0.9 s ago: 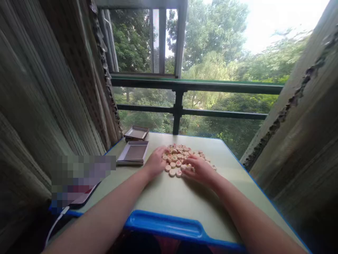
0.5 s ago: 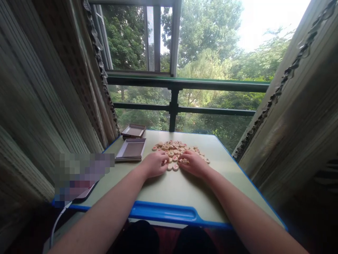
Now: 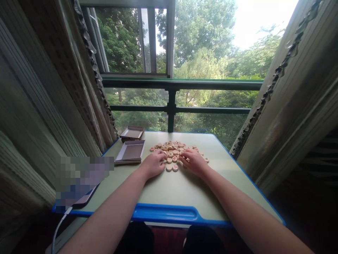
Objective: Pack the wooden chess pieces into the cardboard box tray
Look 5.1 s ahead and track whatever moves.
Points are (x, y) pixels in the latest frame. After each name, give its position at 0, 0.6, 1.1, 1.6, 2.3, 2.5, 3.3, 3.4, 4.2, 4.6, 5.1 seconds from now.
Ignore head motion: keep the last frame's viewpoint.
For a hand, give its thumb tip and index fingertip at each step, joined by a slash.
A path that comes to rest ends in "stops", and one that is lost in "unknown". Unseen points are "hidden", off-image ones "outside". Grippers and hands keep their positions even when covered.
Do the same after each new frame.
shallow white cardboard box tray: (130, 151) (130, 151) (130, 151) (130, 151) (130, 151) (130, 151) (129, 151) (128, 152) (172, 154) (183, 172) (177, 188)
left hand: (163, 164)/(167, 162) (164, 160)/(167, 159) (93, 186)/(73, 184) (89, 189)/(70, 181) (158, 160)/(159, 160) (155, 159)/(157, 159) (141, 153)/(131, 145) (140, 152)/(136, 147) (165, 164)/(171, 161) (164, 165)/(169, 160) (166, 170)/(165, 171)
right hand: (180, 158)/(180, 160) (177, 163)/(177, 163) (176, 162)/(176, 162) (176, 162)/(176, 162) (177, 161)/(176, 162) (175, 163)/(173, 163) (174, 164)/(173, 164) (175, 163)/(174, 164) (184, 149)/(184, 139) (186, 155)/(182, 151) (182, 170)/(178, 171)

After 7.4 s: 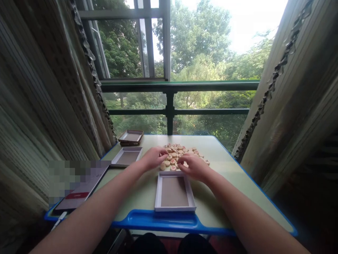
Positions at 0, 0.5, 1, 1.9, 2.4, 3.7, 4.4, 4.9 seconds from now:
left hand: (167, 155)/(168, 157) (165, 159)/(164, 162) (169, 160)/(165, 164) (163, 167)/(162, 166) (161, 163)/(163, 164) (164, 161)/(160, 164) (164, 161)/(162, 163) (168, 162)/(165, 166)
right hand: (180, 165)/(177, 166) (178, 162)/(180, 166) (178, 162)/(181, 167) (186, 165)/(185, 166) (186, 161)/(187, 163) (181, 162)/(178, 160) (177, 163)/(176, 163) (179, 160)/(178, 161)

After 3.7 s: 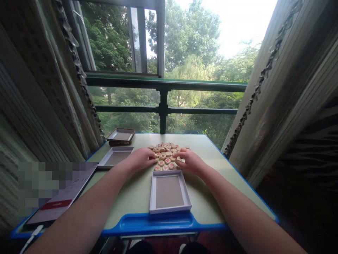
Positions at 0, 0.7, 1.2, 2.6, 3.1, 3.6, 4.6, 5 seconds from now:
round wooden chess piece: hidden hidden hidden (167, 154) (168, 157) (167, 156) (157, 183) (156, 184)
left hand: (158, 161)/(154, 164) (158, 161)/(157, 163) (162, 162)/(160, 166) (168, 157)/(166, 157) (167, 157)/(168, 153) (167, 158)/(167, 155) (154, 173)/(151, 175) (155, 175)/(153, 176)
right hand: (176, 161)/(172, 159) (172, 162)/(170, 162) (174, 160)/(173, 160) (168, 160)/(170, 161) (170, 160)/(170, 155) (168, 160)/(168, 156) (159, 185)/(159, 180) (158, 184)/(157, 181)

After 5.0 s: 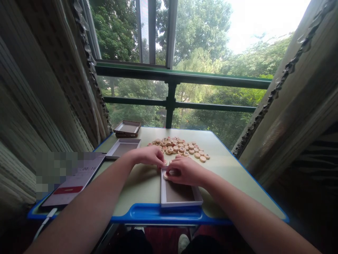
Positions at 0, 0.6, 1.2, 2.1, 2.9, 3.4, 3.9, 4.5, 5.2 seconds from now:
round wooden chess piece: hidden hidden hidden (182, 156) (185, 155) (186, 153) (185, 154) (169, 169) (170, 171)
left hand: (164, 167)/(162, 168) (165, 166)/(164, 168) (169, 166)/(165, 168) (173, 163)/(163, 165) (169, 165)/(166, 166) (170, 168)/(166, 167) (171, 167)/(169, 167) (167, 165)/(167, 167) (161, 141)/(159, 144)
right hand: (168, 176)/(166, 173) (171, 172)/(171, 174) (181, 151)/(179, 151) (182, 158)/(178, 156) (181, 157)/(181, 156) (182, 157)/(182, 156) (182, 157)/(181, 155) (169, 173)/(170, 169) (180, 154)/(180, 157)

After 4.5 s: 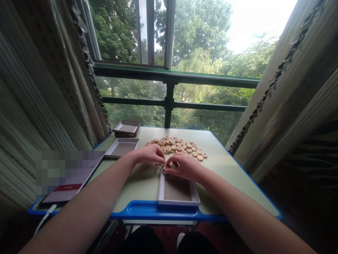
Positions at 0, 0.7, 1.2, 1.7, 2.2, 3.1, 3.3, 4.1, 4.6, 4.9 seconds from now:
round wooden chess piece: hidden hidden hidden hidden hidden (171, 155) (171, 156) (173, 180) (168, 182) (166, 180)
left hand: (164, 164)/(164, 166) (159, 141)/(157, 144) (152, 144)/(151, 143) (157, 152)/(158, 151) (157, 149)/(159, 148) (172, 157)/(170, 157) (172, 156)/(171, 156) (170, 162)/(163, 165) (167, 165)/(163, 166) (167, 166)/(163, 167)
right hand: (166, 172)/(167, 168) (177, 153)/(177, 156) (182, 152)/(179, 151) (182, 151)/(180, 152) (182, 150)/(180, 151) (173, 158)/(172, 155) (172, 159)/(172, 156) (177, 189)/(176, 179) (172, 186)/(174, 180) (169, 183)/(170, 178)

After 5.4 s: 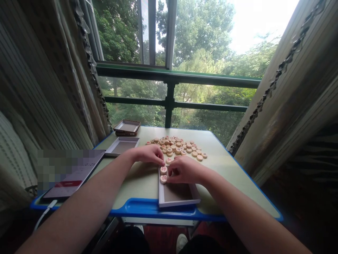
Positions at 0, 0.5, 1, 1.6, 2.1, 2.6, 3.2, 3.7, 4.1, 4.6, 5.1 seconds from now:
left hand: (166, 165)/(162, 166) (167, 162)/(163, 165) (168, 153)/(163, 156) (158, 146)/(161, 144) (162, 149)/(164, 150) (163, 151)/(165, 151) (162, 149)/(167, 148) (166, 145)/(170, 145) (166, 144)/(170, 144) (168, 146)/(169, 146) (169, 149)/(169, 150)
right hand: (167, 180)/(171, 177) (167, 173)/(165, 170) (166, 172)/(167, 169) (178, 151)/(175, 148) (175, 153)/(171, 148) (175, 150)/(175, 151) (178, 150)/(178, 151) (177, 151)/(178, 152) (180, 147)/(181, 147) (181, 151)/(179, 152) (184, 149)/(179, 148)

